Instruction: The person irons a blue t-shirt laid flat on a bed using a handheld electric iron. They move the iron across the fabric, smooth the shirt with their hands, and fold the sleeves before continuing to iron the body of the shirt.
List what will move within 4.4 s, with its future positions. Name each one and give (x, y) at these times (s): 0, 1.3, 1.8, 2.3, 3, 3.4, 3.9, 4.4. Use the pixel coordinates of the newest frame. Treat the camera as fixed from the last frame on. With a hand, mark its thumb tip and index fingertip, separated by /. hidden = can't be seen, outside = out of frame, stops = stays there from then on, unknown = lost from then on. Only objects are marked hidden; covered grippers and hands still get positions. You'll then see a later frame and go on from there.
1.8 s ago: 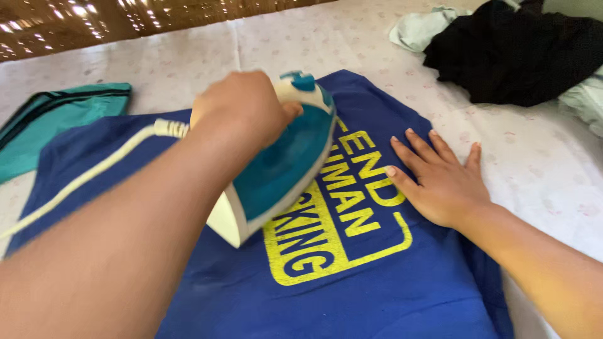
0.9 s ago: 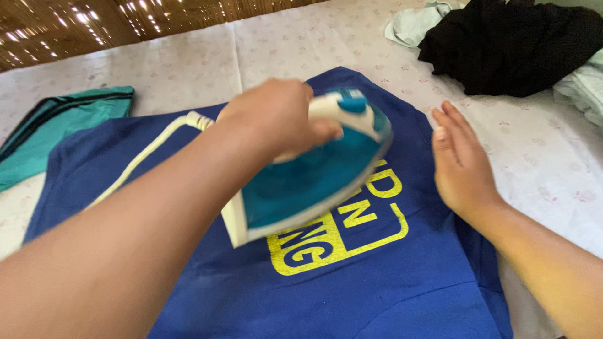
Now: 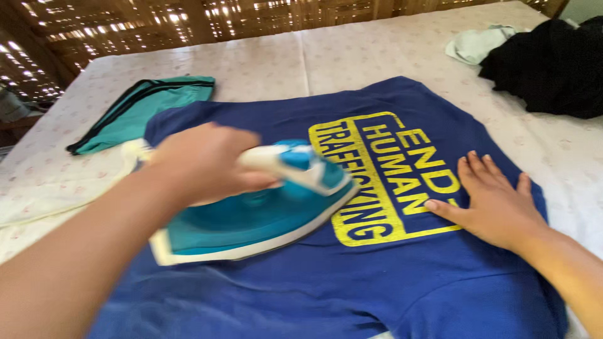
teal and white electric iron: (253, 207) (83, 249) (73, 276) (82, 238) (74, 260) (93, 225) (130, 214) (153, 229)
left hand: (274, 186)/(250, 170) (88, 213)/(58, 211) (80, 236)/(47, 231) (83, 191)/(49, 202) (78, 214)/(43, 217) (97, 178)/(61, 186) (140, 173)/(106, 182) (164, 185)/(135, 186)
right hand: (431, 207)/(466, 158) (235, 252)/(238, 200) (233, 251)/(235, 199) (235, 250)/(236, 199) (236, 248)/(237, 200) (237, 246)/(238, 199) (239, 247)/(250, 195) (284, 219)/(294, 170)

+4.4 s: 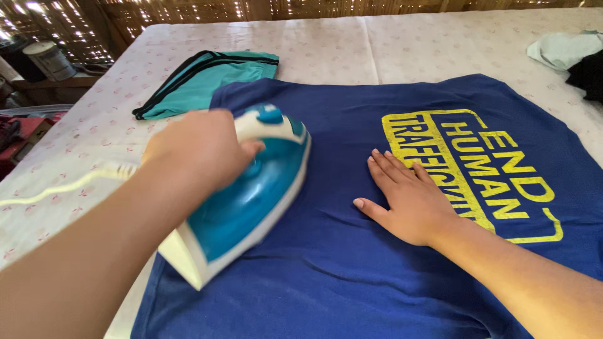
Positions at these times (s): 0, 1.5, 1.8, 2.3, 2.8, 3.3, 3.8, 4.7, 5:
teal and white electric iron: (240, 193) (250, 178) (187, 179) (174, 205) (176, 171) (182, 152) (225, 182) (269, 149) (243, 202)
left hand: (258, 150)/(224, 147) (268, 139)/(237, 133) (195, 135)/(165, 145) (180, 154)/(138, 158) (187, 124)/(153, 141) (196, 106)/(157, 111) (248, 119)/(204, 124) (302, 96)/(262, 101) (267, 149)/(224, 151)
right hand: (360, 202)/(371, 155) (366, 163)/(371, 130) (364, 162)/(370, 128) (366, 163)/(370, 127) (364, 164)/(369, 129) (365, 161)/(371, 130) (356, 177)/(361, 141) (390, 193)/(400, 156) (379, 193)/(393, 156)

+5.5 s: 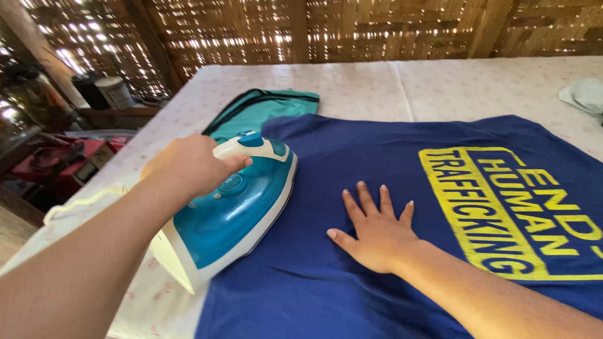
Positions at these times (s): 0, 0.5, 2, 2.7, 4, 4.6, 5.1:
teal and white electric iron: (228, 207) (142, 153) (85, 173) (141, 223) stops
blue t-shirt with yellow print: (396, 231) (396, 231) (396, 231) (396, 231) (384, 207) (404, 215) (404, 215)
left hand: (246, 162)/(213, 167) (130, 129)/(99, 154) (125, 232)/(79, 259) (262, 185)/(234, 181) (225, 133)/(228, 121) (269, 201)/(245, 179) (280, 267)/(256, 217)
right hand: (331, 234)/(347, 191) (275, 243)/(286, 198) (275, 241)/(282, 199) (457, 213)/(457, 187) (540, 140)/(557, 122) (420, 224)/(414, 184) (422, 267)/(409, 218)

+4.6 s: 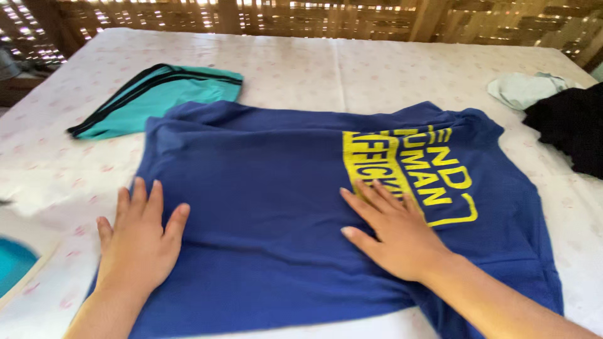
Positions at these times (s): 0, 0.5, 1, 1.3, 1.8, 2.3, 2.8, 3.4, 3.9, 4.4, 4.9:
blue t-shirt with yellow print: (325, 217) (325, 217) (325, 217) (325, 217) (325, 217) (333, 228) (335, 226) (331, 223) (323, 218) (353, 225) (354, 224)
left hand: (182, 211)/(152, 184) (191, 291)/(161, 233) (192, 327)/(174, 243) (195, 323)/(181, 256) (163, 292)/(153, 275) (136, 284)/(110, 278) (122, 305)/(101, 290) (167, 283)/(138, 235) (379, 284)/(390, 264) (463, 333)/(473, 334) (464, 334)/(478, 337)
right hand: (348, 231)/(344, 186) (347, 279)/(337, 225) (424, 316)/(415, 246) (423, 323)/(406, 281) (427, 298)/(425, 295) (412, 308)/(414, 293) (399, 277)/(420, 290) (511, 282)/(523, 242) (559, 282)/(556, 266) (559, 278)/(556, 269) (584, 277)/(588, 268)

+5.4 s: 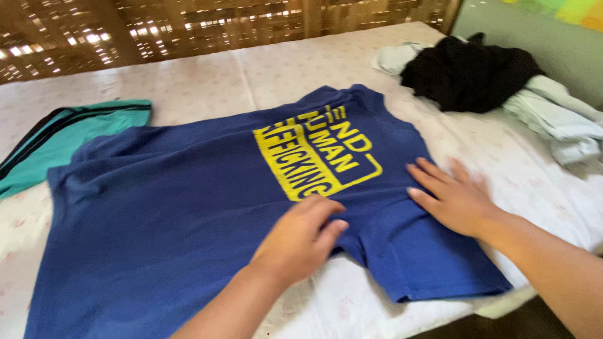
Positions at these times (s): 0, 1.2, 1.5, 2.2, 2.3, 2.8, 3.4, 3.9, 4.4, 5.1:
left hand: (343, 223)/(338, 210) (63, 331)/(15, 303) outside outside/(75, 294) outside/(74, 293) outside/(66, 297) outside/(85, 272) outside/(54, 285) outside outside
right hand: (416, 194)/(414, 161) (183, 303)/(167, 254) outside/(97, 290) (227, 321)/(211, 244) (224, 312)/(214, 238) (294, 287)/(279, 219) (316, 277)/(306, 214) (266, 285)/(250, 216) outside/(107, 283) (152, 325)/(139, 258)

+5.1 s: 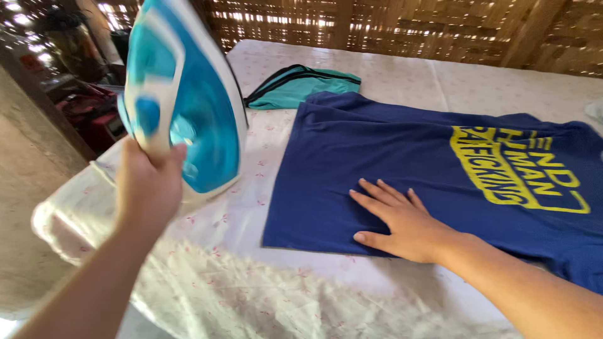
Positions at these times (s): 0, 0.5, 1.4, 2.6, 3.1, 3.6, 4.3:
teal and white electric iron: (184, 104) (274, 169) (296, 198) (327, 188) (320, 184) (274, 173) (311, 172)
left hand: (187, 145)/(159, 138) (282, 132)/(252, 130) (294, 165)/(265, 161) (324, 165)/(281, 160) (318, 156)/(277, 153) (271, 140)/(234, 148) (311, 145)/(275, 140)
right hand: (357, 241)/(351, 191) (389, 236)/(385, 196) (392, 244)/(382, 193) stops

